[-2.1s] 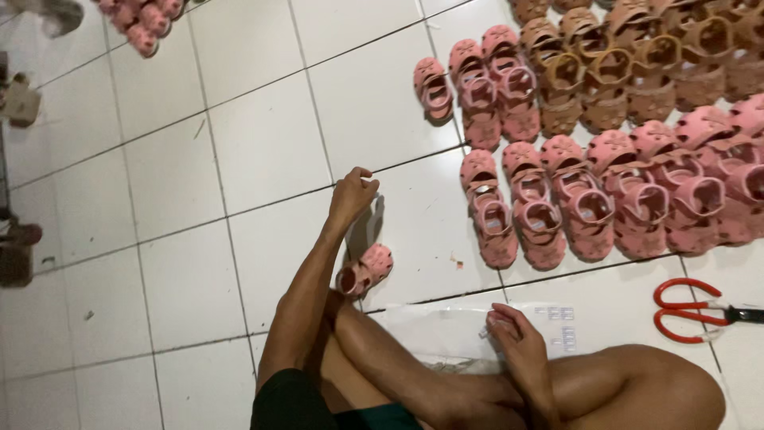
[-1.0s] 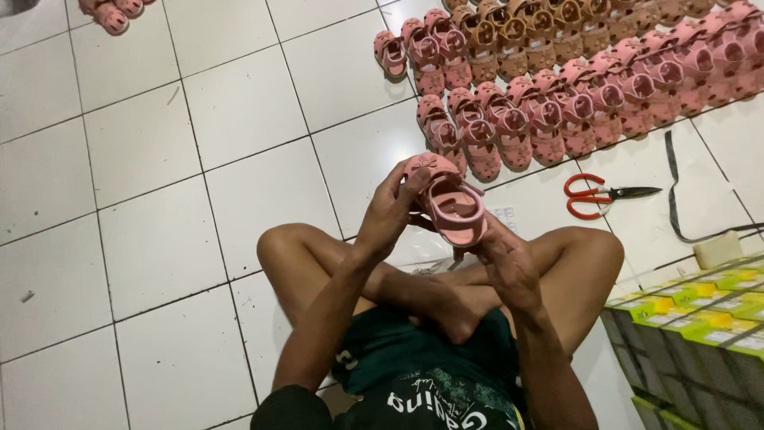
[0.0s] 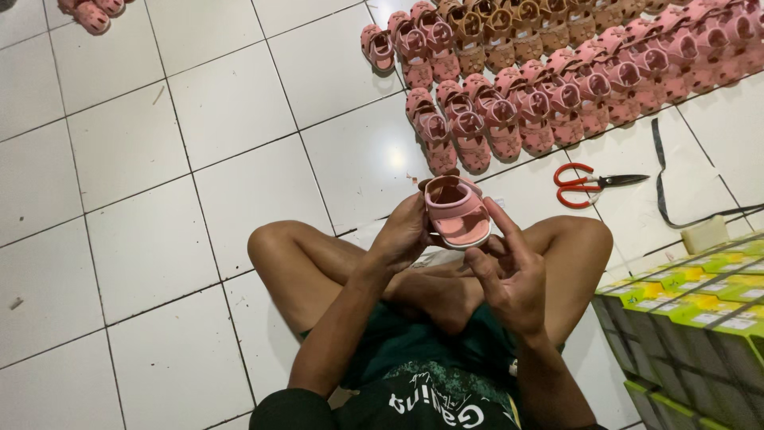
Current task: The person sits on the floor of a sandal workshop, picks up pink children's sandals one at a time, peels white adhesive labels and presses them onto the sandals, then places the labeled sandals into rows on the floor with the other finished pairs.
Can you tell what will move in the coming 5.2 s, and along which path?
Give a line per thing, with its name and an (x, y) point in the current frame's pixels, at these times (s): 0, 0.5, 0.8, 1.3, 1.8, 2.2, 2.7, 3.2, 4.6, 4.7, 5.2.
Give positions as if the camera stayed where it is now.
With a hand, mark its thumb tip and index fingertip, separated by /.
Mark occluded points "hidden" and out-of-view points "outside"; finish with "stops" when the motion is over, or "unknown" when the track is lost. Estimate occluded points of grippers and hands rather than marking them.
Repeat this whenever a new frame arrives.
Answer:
pink children's sandal with bow: (456, 211) (450, 208) (447, 209) (446, 213) (437, 201) (429, 210) (423, 202) (436, 205) (415, 216) (423, 205) (433, 203)
small white adhesive label: hidden hidden hidden hidden hidden (476, 237) (477, 226) (455, 223) (469, 230) (469, 227) hidden
left hand: (425, 186)/(460, 183) (426, 185)/(440, 163) (422, 216)/(413, 145) (417, 222)/(421, 166) (404, 196)/(437, 189) (426, 215)/(427, 181) (436, 228)/(423, 198) (439, 236)/(425, 195) (408, 216)/(450, 194) (417, 212)/(425, 200) (431, 225)/(427, 203)
right hand: (469, 251)/(486, 201) (483, 259)/(485, 210) (462, 267)/(490, 205) (458, 258)/(488, 207) (454, 247)/(469, 198) (491, 240)/(501, 211) (498, 232)/(511, 207) (472, 222)/(490, 198) (496, 237)/(507, 209) (487, 227)/(507, 204) (460, 218)/(481, 196)

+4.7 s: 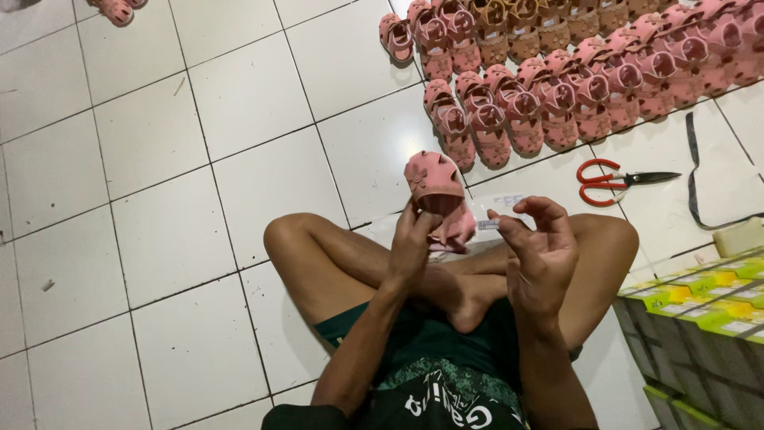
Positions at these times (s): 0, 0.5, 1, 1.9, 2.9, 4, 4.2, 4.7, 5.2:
pink children's sandal with bow: (439, 201) (450, 199) (454, 201) (456, 203) (454, 205) stops
left hand: (433, 208)/(442, 195) (447, 222)/(444, 199) (444, 223)/(445, 198) (447, 221)/(447, 201) (449, 219)/(446, 207) (446, 216)/(444, 208) (447, 217)/(445, 209) (449, 216)/(444, 209) (437, 218)/(438, 209)
right hand: (506, 225)/(528, 202) (477, 215)/(501, 193) (475, 218)/(497, 198) (473, 219)/(494, 202) (471, 221)/(492, 203) (471, 221)/(492, 206) (471, 220)/(492, 204) (471, 217)/(490, 202) (482, 213)/(502, 193)

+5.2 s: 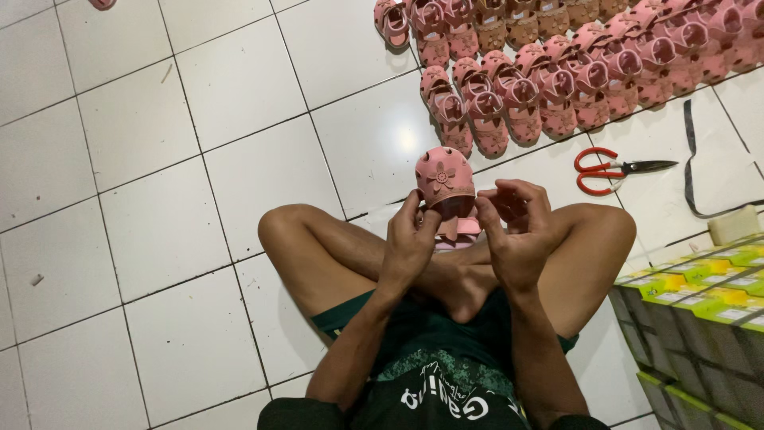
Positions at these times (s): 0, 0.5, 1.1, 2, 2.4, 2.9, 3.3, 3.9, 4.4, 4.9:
pink children's sandal with bow: (446, 193) (451, 193) (448, 217) (448, 205) (448, 200) (462, 205) (453, 201) (453, 199) (449, 201) (437, 203)
left hand: (434, 208)/(436, 199) (418, 201)/(439, 189) (447, 228)/(445, 192) (422, 203)/(445, 182) (423, 208)/(436, 176) (443, 224)/(440, 178) (451, 224)/(429, 179) (460, 225)/(431, 180) (444, 220)/(450, 191) (432, 220)/(441, 180)
right hand: (480, 202)/(500, 182) (476, 203)/(481, 184) (472, 224)/(478, 203) (469, 210)/(472, 193) (483, 209)/(475, 189) (510, 212)/(484, 188) (560, 200)/(591, 181) (616, 247)/(607, 256) (541, 224)/(546, 204) (470, 239)/(493, 214)

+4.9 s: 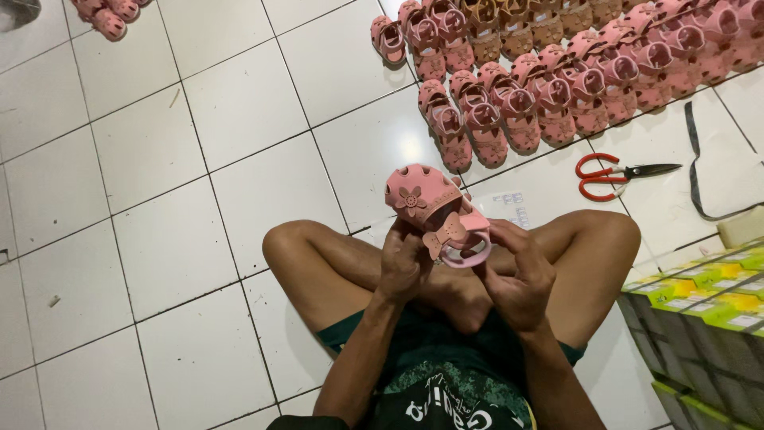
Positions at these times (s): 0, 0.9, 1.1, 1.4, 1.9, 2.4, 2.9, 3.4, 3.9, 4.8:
pink children's sandal with bow: (437, 215) (457, 208) (452, 196) (442, 217) (440, 225) (442, 233) (446, 211) (456, 197) (446, 191) (415, 190)
left hand: (433, 232)/(441, 192) (427, 213)/(456, 207) (438, 233)/(459, 210) (408, 217)/(443, 232) (411, 230)/(427, 220) (416, 228)/(427, 195) (413, 220)/(411, 188) (440, 240)/(416, 190) (421, 211)/(415, 170) (389, 176)/(399, 156)
right hand: (471, 250)/(492, 224) (463, 249)/(478, 224) (458, 251)/(473, 230) (501, 213)/(498, 179) (482, 242)/(482, 196) (486, 261)/(497, 203) (502, 214)/(496, 186) (510, 188)/(493, 168) (495, 180)/(473, 169) (456, 208)/(445, 201)

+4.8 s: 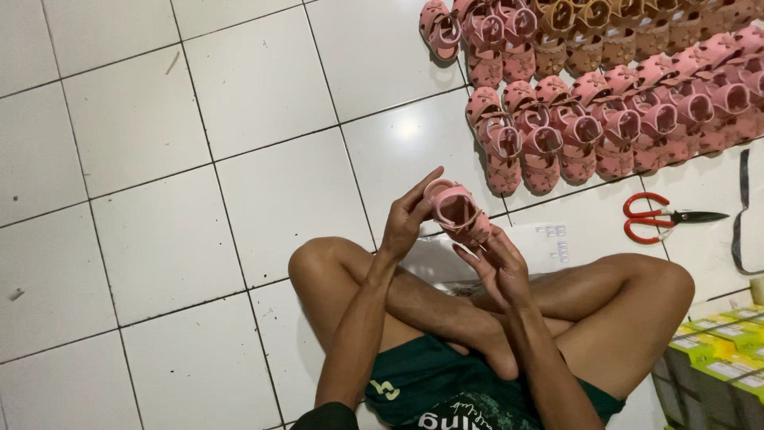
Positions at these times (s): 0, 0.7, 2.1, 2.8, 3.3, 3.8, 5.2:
pink children's sandal with bow: (457, 214) (454, 209) (455, 103) (441, 76) (444, 70) (442, 65) (441, 61)
left hand: (430, 196)/(440, 171) (415, 189)/(432, 162) (406, 184)/(413, 180) (415, 184)/(422, 182) (418, 187)/(422, 184) (418, 189)/(419, 189) (446, 81)/(433, 56)
right hand: (493, 234)/(480, 224) (486, 239)/(480, 218) (459, 121)/(456, 119) (445, 97)/(458, 93) (438, 102)/(472, 89) (426, 181)/(430, 165) (472, 201)/(498, 185)

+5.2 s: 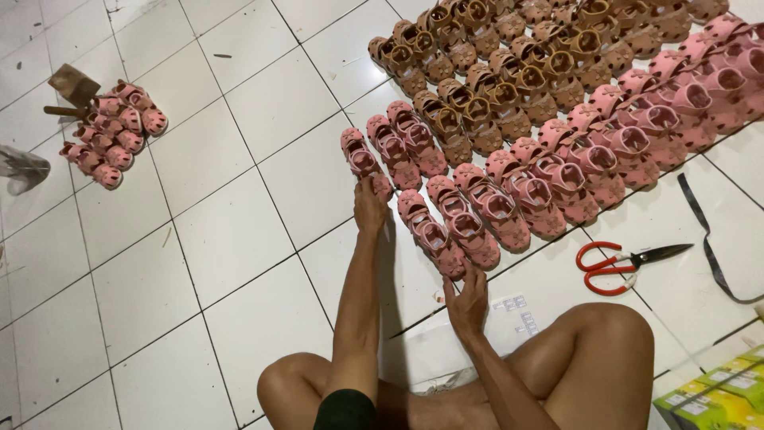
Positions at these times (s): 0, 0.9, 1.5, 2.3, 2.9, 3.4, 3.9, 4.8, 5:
bunch of pink children's sandals: (141, 110) (141, 110) (141, 110) (141, 110) (141, 110) (130, 109) (181, 128) (257, 252) (284, 285)
pink children's sandal: (123, 134) (123, 134) (123, 134) (123, 134) (123, 134) (123, 134) (152, 154) stops
pink children's sandal: (100, 119) (100, 119) (100, 119) (100, 119) (100, 119) (100, 119) (118, 126) (111, 115) (111, 115)
left hand: (386, 183)/(370, 166) (438, 324)/(412, 280) (410, 398)/(387, 370) (289, 286)/(258, 276) (224, 198)/(208, 192) (159, 116)/(137, 102) (199, 138)/(198, 138) (281, 256)/(275, 254) (306, 280)/(299, 278)
right hand: (446, 280)/(465, 258) (445, 315)/(451, 301) (403, 311)/(406, 294) (325, 256)/(330, 228) (264, 185)/(273, 165) (275, 194)/(288, 172) (277, 197)/(289, 176) (311, 241)/(312, 212) (346, 280)/(345, 243)

